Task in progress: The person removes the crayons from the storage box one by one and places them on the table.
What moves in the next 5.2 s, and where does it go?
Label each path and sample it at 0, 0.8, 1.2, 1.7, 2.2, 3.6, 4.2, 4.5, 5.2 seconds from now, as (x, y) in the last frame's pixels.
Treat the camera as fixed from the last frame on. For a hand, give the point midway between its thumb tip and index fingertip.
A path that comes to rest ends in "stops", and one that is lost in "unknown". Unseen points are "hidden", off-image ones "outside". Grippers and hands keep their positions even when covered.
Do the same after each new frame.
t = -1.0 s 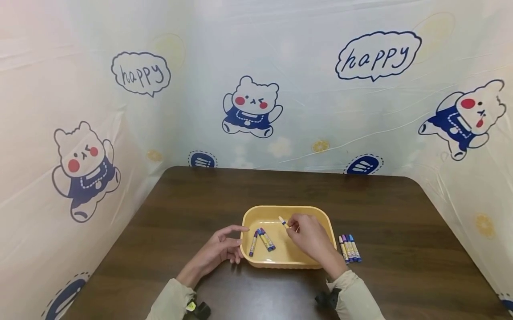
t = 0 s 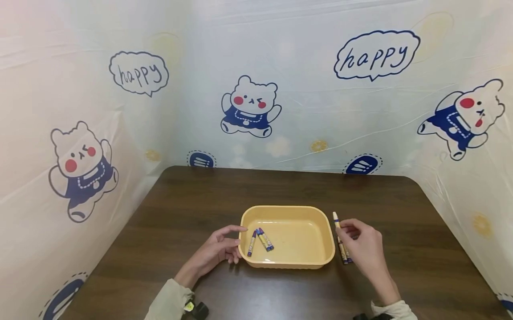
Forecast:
white crayon: (337, 224) (355, 244) (355, 247) stops
right hand: (331, 228) (351, 244) (350, 245) (351, 245) (344, 231) (261, 231) (255, 241) (261, 244) (269, 242)

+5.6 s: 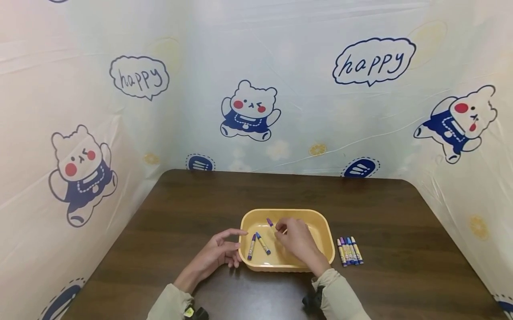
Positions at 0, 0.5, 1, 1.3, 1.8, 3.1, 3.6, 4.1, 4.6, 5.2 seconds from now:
reddish-purple crayon: (274, 228) (294, 229) (348, 231) (360, 240) (360, 247) stops
blue crayon: (263, 244) (263, 244) (263, 244) (263, 244) (263, 244) (263, 244) (263, 244) (261, 241) (261, 241) (264, 233)
right hand: (269, 234) (287, 233) (342, 236) (354, 243) (355, 248) (297, 226) (255, 238) (257, 245) (257, 246) (258, 238)

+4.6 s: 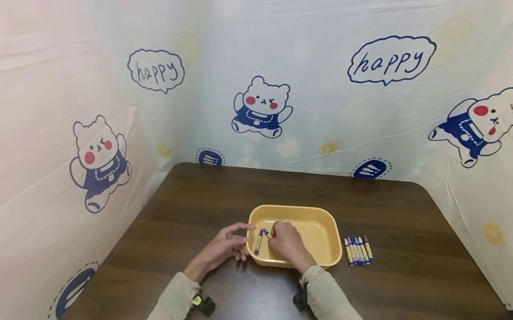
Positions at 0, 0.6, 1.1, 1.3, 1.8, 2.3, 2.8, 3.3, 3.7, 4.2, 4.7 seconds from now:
blue crayon: (269, 236) (273, 229) (290, 230) (298, 230) (323, 233) (362, 236) (376, 243) (373, 249) (369, 249) (369, 250) hidden
right hand: (265, 242) (267, 234) (285, 234) (293, 236) (318, 237) (356, 240) (370, 245) (366, 249) (363, 250) (364, 247) (348, 234)

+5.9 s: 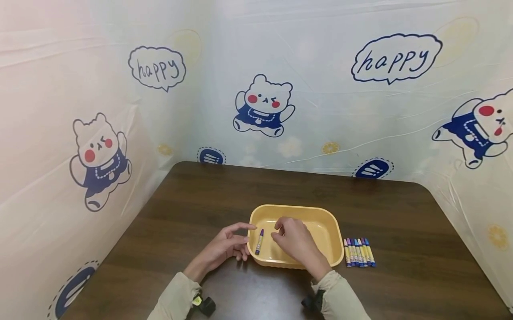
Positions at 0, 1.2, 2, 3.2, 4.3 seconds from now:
dark violet crayon: (260, 243) (262, 240) (268, 238) (288, 221) (345, 234)
right hand: (267, 233) (261, 248) (266, 243) (280, 224) (339, 235)

